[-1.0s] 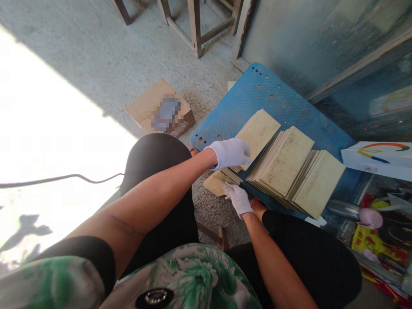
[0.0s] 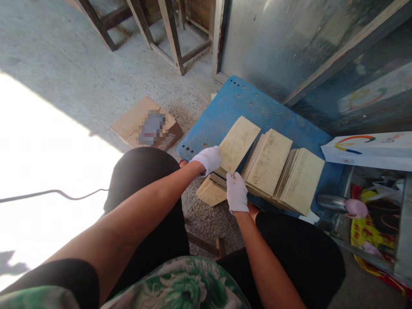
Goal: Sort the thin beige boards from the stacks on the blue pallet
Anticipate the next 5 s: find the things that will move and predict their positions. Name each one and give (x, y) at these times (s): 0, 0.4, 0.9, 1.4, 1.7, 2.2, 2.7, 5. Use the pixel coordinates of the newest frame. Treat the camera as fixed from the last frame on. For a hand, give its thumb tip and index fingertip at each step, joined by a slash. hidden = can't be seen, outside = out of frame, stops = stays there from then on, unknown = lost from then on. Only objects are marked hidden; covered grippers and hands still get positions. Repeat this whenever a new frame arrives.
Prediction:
thin beige board: (238, 144) (238, 145) (237, 148) (237, 150) (229, 155) (232, 167) (236, 192) (211, 195)
left hand: (220, 160)/(219, 155) (221, 160)/(219, 154) (224, 157)/(217, 156) (233, 155)/(222, 159) (232, 136)/(231, 140) (248, 152)/(247, 152) (251, 193)/(249, 188) unknown
right hand: (229, 174)/(228, 178) (228, 169)/(227, 169) (231, 169)/(229, 173) (235, 170)/(233, 166) (222, 185)/(219, 179) (238, 179)/(240, 180) (259, 197)/(259, 198) (229, 170)/(228, 171)

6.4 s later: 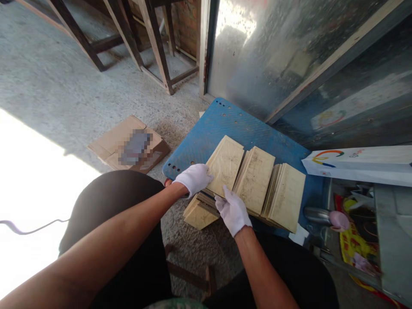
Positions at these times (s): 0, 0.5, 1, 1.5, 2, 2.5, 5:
thin beige board: (225, 167) (225, 168) (214, 173) (228, 207) (217, 225) (202, 225) (198, 220)
left hand: (212, 177)/(208, 175) (219, 165)/(213, 162) unknown
right hand: (224, 186)/(223, 185) (220, 197)/(221, 191) (212, 203)/(213, 198) (251, 209)/(253, 204) (231, 236)/(234, 231) (207, 231)/(208, 227) unknown

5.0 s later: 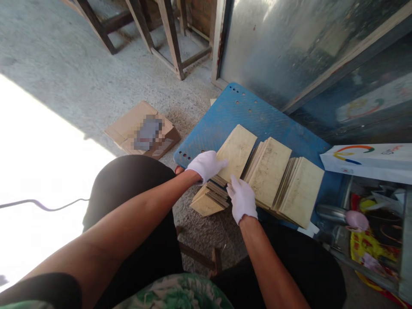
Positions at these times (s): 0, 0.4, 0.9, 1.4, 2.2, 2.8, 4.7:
thin beige board: (234, 154) (236, 155) (240, 151) (230, 159) (246, 199) (220, 214) (204, 207)
left hand: (227, 162)/(217, 163) (232, 162)/(222, 166) (237, 151)/(230, 155) (227, 137)/(226, 146) (248, 193)/(246, 193) (239, 191)/(236, 187) (216, 171)/(213, 162)

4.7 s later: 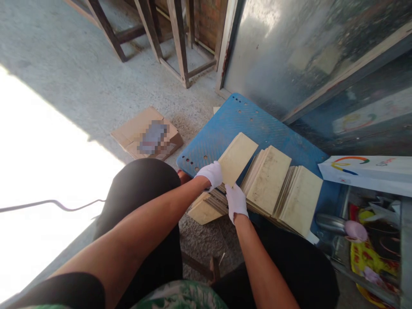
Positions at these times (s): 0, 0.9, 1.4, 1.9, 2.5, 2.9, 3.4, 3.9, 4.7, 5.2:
thin beige board: (236, 159) (238, 159) (242, 161) (241, 161) (231, 161) (243, 173) (243, 201) (215, 224) (198, 216) (198, 218)
left hand: (218, 176)/(216, 167) (223, 168)/(217, 167) (235, 166)/(234, 172) (237, 170)/(234, 174) (227, 142)/(230, 148) (244, 161)/(240, 166) (253, 190)/(249, 190) (241, 218)/(243, 212) (240, 201)/(236, 196) (239, 202)/(234, 195)

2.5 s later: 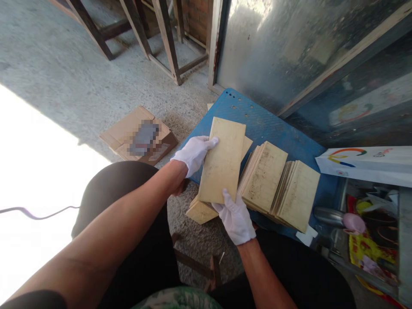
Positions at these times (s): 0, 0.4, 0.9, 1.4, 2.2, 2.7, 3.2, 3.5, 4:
thin beige board: (222, 160) (234, 173) (232, 204) (205, 230) (194, 217) (194, 220) (194, 220) (196, 219) (190, 224)
left hand: (219, 141)/(223, 146) (237, 159)/(233, 165) (247, 190)/(243, 190) (235, 220)/(238, 213) (234, 202)/(230, 196) (233, 203)/(228, 195) (231, 202)/(228, 195) (230, 203)/(228, 194) (235, 201)/(231, 197)
right hand: (225, 191)/(225, 182) (242, 190)/(240, 186) (276, 209)/(274, 211) (251, 230)/(250, 229) (207, 220)/(208, 216) (207, 222)/(207, 215) (207, 222)/(207, 215) (212, 218)/(212, 214) (251, 207)/(230, 202)

